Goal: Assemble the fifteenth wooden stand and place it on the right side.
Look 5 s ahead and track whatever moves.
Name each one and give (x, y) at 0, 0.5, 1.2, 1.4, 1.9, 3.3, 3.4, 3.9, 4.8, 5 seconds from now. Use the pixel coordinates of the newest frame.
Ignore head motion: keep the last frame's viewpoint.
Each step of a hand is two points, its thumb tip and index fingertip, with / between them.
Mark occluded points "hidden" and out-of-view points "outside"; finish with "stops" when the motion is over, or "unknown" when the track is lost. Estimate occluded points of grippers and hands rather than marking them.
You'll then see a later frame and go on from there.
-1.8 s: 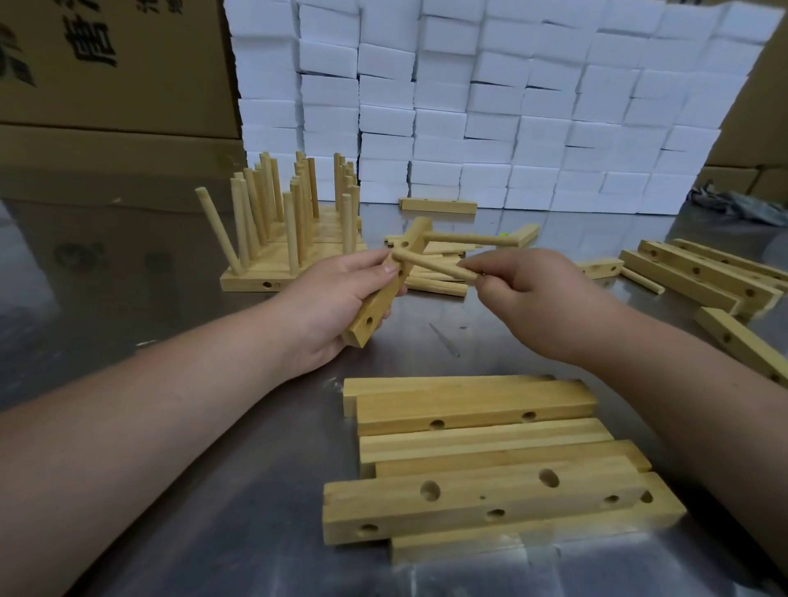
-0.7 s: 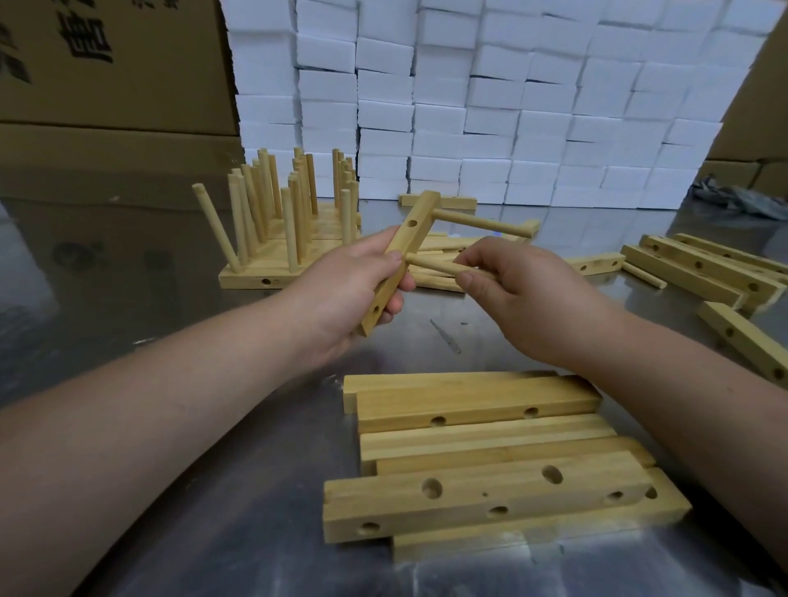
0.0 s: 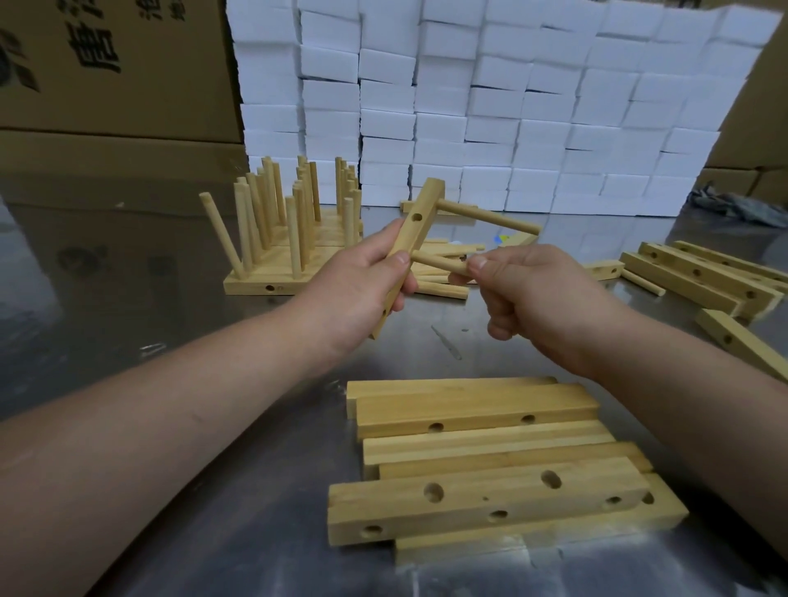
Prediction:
wooden stand base with peg: (408, 255) (367, 259) (372, 267) (369, 265) (363, 258) (370, 222) (369, 213) (373, 210) (386, 242) (374, 247)
wooden dowel: (457, 266) (420, 246) (426, 258) (423, 255) (418, 239) (438, 220) (438, 216) (441, 221) (441, 197) (409, 181)
wooden dowel: (440, 291) (440, 291) (441, 305) (434, 283) (411, 297) (412, 297) (417, 295) (409, 298) (474, 262) (467, 222)
left hand: (409, 241)/(431, 207) (360, 248)/(384, 250) (365, 254)/(384, 256) (364, 255)/(385, 264) (357, 244)/(381, 248) (368, 227)/(396, 236) (368, 219)/(397, 227) (371, 217)/(401, 214) (403, 249)/(406, 243) (405, 250)/(405, 245)
right hand: (461, 252)/(444, 283) (469, 280)/(444, 271) (465, 302)/(448, 288) (468, 275)/(448, 280) (445, 287)/(424, 304) (416, 259)/(428, 306) (411, 263)/(421, 308) (403, 283)/(423, 324) (474, 227)/(481, 224) (446, 271)/(448, 255)

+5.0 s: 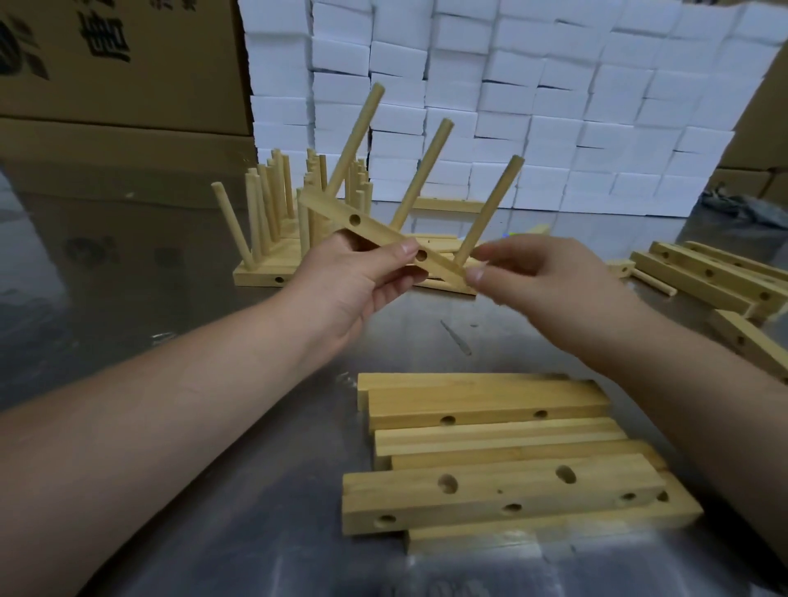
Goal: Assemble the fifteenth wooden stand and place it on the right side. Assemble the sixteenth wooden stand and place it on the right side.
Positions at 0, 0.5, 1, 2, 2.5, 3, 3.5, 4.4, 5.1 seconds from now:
wooden stand base with peg: (385, 240) (406, 250) (450, 222) (425, 222) (429, 229) (438, 245) (442, 240) (412, 220) (412, 220)
wooden bar with holes: (618, 270) (618, 270) (618, 270) (618, 270) (618, 270) (618, 270) (618, 270) (618, 270) (565, 250)
wooden dowel: (422, 174) (443, 185) (486, 161) (427, 191) (435, 197) (445, 209) (449, 204) (418, 189) (418, 189)
wooden dowel: (489, 212) (511, 222) (552, 185) (462, 193) (473, 200) (484, 207) (490, 203) (453, 187) (453, 187)
wooden dowel: hidden hidden (442, 282) (442, 282) (442, 282) (442, 282) (442, 282) (442, 282) (439, 325)
pile of wooden dowels: (443, 252) (443, 252) (443, 252) (443, 252) (433, 249) (444, 267) (460, 287) stops
left hand: (416, 243)/(416, 239) (431, 259)/(434, 254) (421, 271)/(429, 278) (426, 275)/(438, 289) (422, 276)/(433, 287) (432, 283)/(437, 292) (438, 281)/(441, 296) (436, 276)/(448, 276) (437, 312)/(441, 306)
right hand: (458, 264)/(460, 249) (457, 284)/(456, 295) (506, 255)/(501, 244) (469, 230)/(471, 229) (484, 239)/(475, 239) (493, 254)/(480, 245) (486, 246)/(483, 242) (473, 215)/(478, 219) (577, 266)/(576, 268)

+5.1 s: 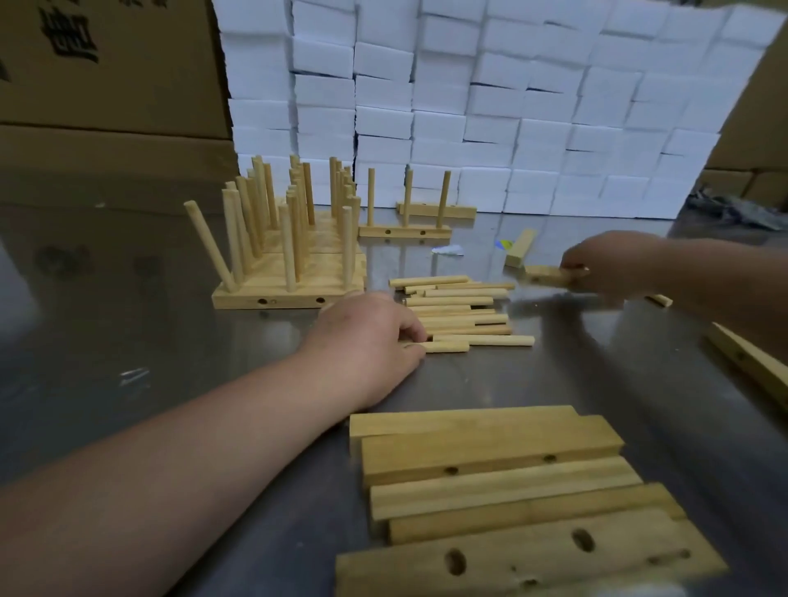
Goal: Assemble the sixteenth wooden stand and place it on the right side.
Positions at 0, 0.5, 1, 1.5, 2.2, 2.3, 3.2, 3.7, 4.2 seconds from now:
wooden bar with holes: (569, 277) (542, 317) (526, 331) (529, 323) (544, 304) (547, 300) (580, 291) (598, 287) (563, 295)
wooden dowel: (433, 347) (419, 265) (425, 263) (423, 261) (425, 261) (416, 257) (493, 200) (497, 192) (438, 194)
wooden dowel: (483, 340) (483, 340) (483, 340) (483, 340) (483, 340) (483, 340) (473, 347) (451, 299) (455, 257)
left hand: (431, 334)/(435, 327) (404, 268)/(415, 276) (408, 266)/(425, 248) (417, 265)/(430, 255) (413, 259)/(442, 281) (390, 229)/(421, 255) (437, 348)/(447, 345) (427, 302)/(436, 305) (421, 273)/(444, 244)
right hand: (572, 277)/(571, 279) (522, 265)/(495, 282) (543, 309)/(488, 265) (547, 296)/(484, 247) (527, 287)/(492, 245) (527, 272)/(498, 233) (565, 267)/(539, 255) (563, 258)/(536, 234) (530, 259)/(503, 215)

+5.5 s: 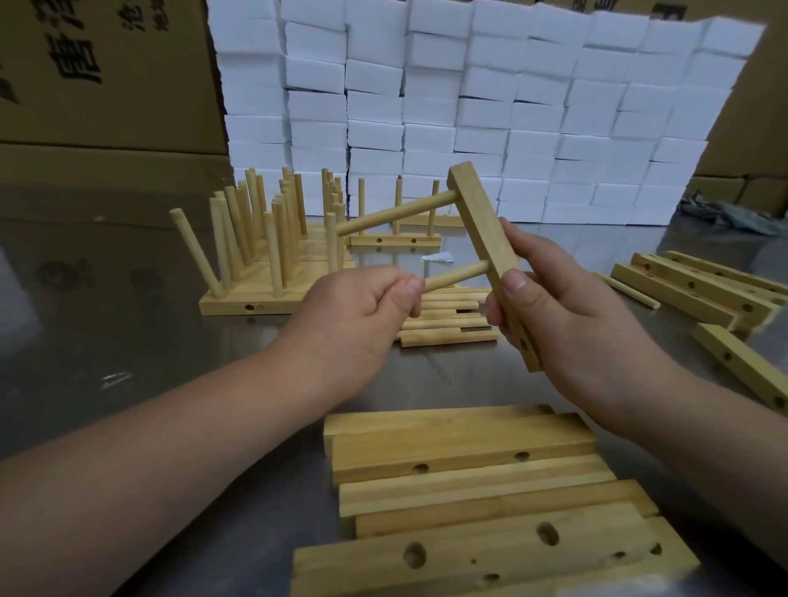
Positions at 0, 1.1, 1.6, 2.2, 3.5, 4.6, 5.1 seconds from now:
wooden bar with holes: (496, 263) (526, 277) (528, 272) (537, 266) (550, 237) (529, 290) (499, 307)
wooden dowel: (395, 213) (465, 214) (470, 210) (488, 192) (480, 163) (518, 188) (425, 207)
wooden dowel: (441, 279) (471, 256) (470, 251) (480, 232) (478, 234) (549, 230) (510, 227)
wooden dowel: (449, 337) (449, 347) (461, 312) (476, 315) (495, 318) (584, 277) (604, 246)
left hand: (414, 274)/(424, 314) (427, 355)/(433, 345) (424, 316)/(419, 316) (429, 321)/(465, 297) (469, 292)/(478, 334) (352, 277)/(364, 305) (388, 271)/(385, 236)
right hand: (498, 266)/(493, 211) (530, 262)/(513, 251) (533, 257)/(498, 272) (538, 253)/(501, 281) (539, 235)/(510, 258) (524, 280)/(517, 301) (523, 299)/(481, 302)

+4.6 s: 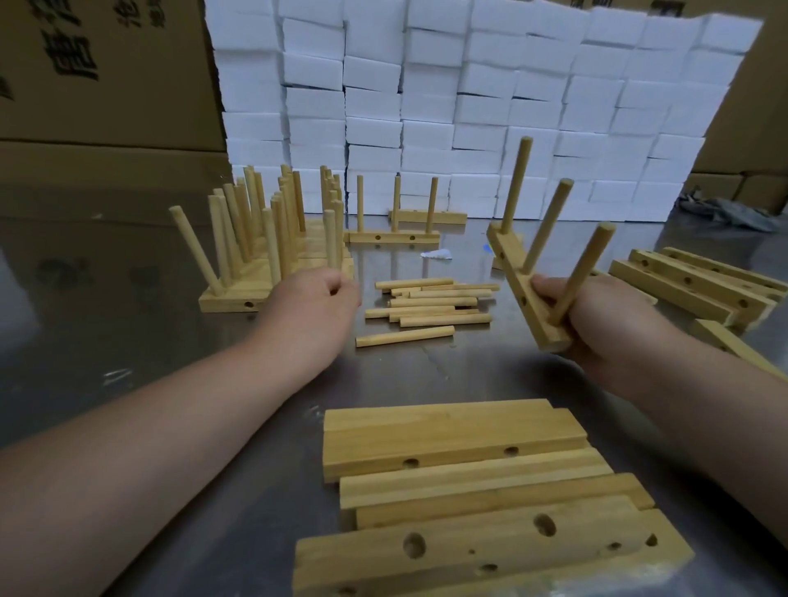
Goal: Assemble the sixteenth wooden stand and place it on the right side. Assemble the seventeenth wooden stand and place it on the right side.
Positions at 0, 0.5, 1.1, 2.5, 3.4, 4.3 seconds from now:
wooden bar with holes: (527, 286) (494, 302) (442, 290) (394, 239) (386, 240) (387, 242)
wooden dowel: (516, 185) (426, 204) (373, 222) (357, 205) stops
wooden dowel: (547, 227) (506, 223) (451, 222) (398, 206) stops
wooden dowel: (581, 273) (598, 242) (524, 217) (438, 205) (424, 206) (428, 206)
left hand: (351, 274)/(364, 302) (387, 268)/(384, 233) (398, 280)/(391, 276) (368, 283)/(374, 311) (396, 301)/(396, 314) (403, 327)/(399, 339)
right hand: (523, 277)/(516, 298) (521, 296)/(479, 298) (518, 280)/(511, 277) (441, 242)/(449, 244) (438, 238)/(451, 242) (522, 270)/(530, 276)

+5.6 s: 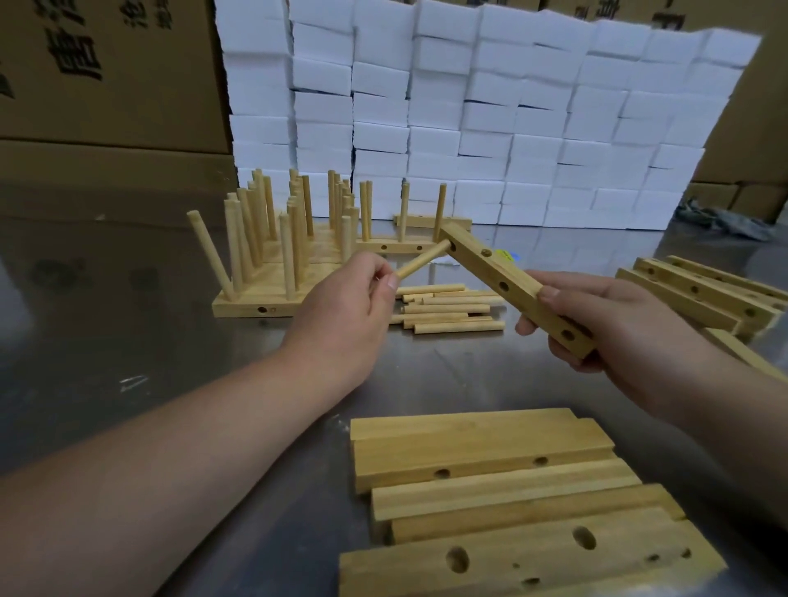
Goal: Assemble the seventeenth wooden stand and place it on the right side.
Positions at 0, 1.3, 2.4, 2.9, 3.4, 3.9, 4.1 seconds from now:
wooden bar with holes: (518, 291) (504, 288) (543, 268) (527, 275) (517, 290) stops
wooden dowel: (416, 263) (416, 268) (478, 205) (462, 209) (437, 230) (442, 216) (438, 225)
wooden dowel: (459, 326) (459, 326) (459, 326) (455, 347) (438, 276) (456, 284) (455, 287)
left hand: (393, 269)/(398, 282) (397, 263)/(409, 287) (443, 338)/(457, 299) (436, 343)/(439, 339) (419, 287)/(432, 280) (419, 293)/(449, 283) (418, 295)/(446, 287)
right hand: (529, 283)/(497, 281) (520, 288)/(481, 262) (552, 279)/(534, 294) (531, 298)/(513, 294) (524, 313)/(492, 286) (526, 311)/(495, 257) (522, 304)/(502, 246)

